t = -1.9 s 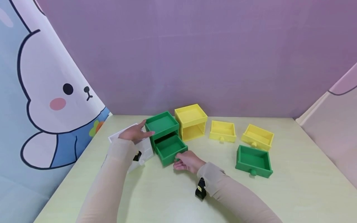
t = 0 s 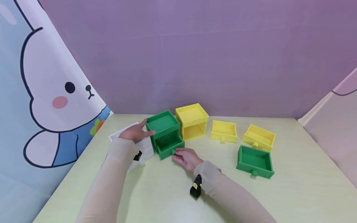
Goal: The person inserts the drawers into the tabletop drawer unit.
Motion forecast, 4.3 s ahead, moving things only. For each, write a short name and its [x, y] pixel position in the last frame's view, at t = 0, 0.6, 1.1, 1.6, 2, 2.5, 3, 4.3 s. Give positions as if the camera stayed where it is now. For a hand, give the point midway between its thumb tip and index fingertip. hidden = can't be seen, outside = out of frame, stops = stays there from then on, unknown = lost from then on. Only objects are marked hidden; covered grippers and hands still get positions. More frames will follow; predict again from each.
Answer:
right hand: [174, 151] [172, 149] [171, 147] [170, 145] [174, 146] [193, 152] [220, 163] [257, 173]

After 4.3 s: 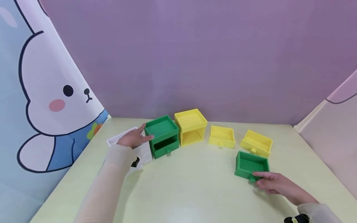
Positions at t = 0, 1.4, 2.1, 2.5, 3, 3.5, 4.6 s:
green plastic drawer: [252, 166] [254, 169] [257, 169] [251, 169] [245, 165] [235, 161] [215, 160]
right hand: [255, 179] [257, 181] [263, 178] [261, 176] [254, 173] [243, 171] [222, 168]

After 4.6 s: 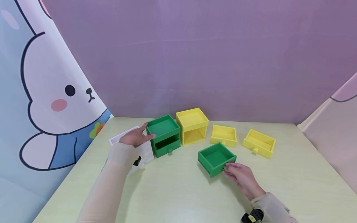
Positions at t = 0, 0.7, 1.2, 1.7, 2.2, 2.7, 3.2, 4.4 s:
green plastic drawer: [216, 159] [197, 160] [187, 159] [180, 154] [175, 153] [173, 151] [173, 149] [169, 146]
right hand: [224, 168] [205, 168] [194, 166] [186, 163] [180, 162] [178, 159] [177, 158] [171, 152]

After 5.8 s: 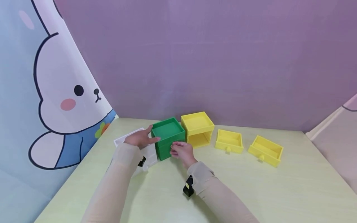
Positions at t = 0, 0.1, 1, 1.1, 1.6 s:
right hand: [170, 146] [170, 146] [170, 145] [171, 145] [195, 143]

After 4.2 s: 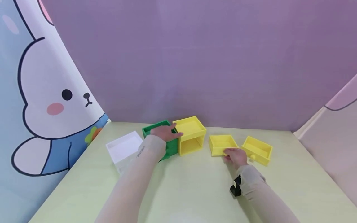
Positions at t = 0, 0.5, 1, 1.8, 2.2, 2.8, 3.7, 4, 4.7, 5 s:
yellow plastic drawer: [223, 145] [224, 147] [223, 150] [201, 158] [196, 157] [195, 157] [194, 155] [193, 154] stops
right hand: [224, 151] [227, 154] [227, 158] [208, 167] [202, 165] [200, 164] [199, 164] [197, 164] [195, 163] [194, 160]

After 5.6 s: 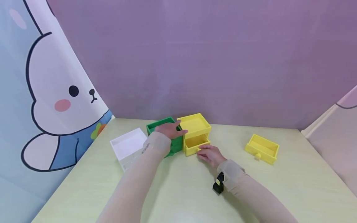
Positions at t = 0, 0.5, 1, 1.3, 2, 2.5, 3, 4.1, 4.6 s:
right hand: [197, 151] [195, 148] [196, 148] [196, 148] [199, 153] [200, 166] [212, 177] [260, 168] [260, 161]

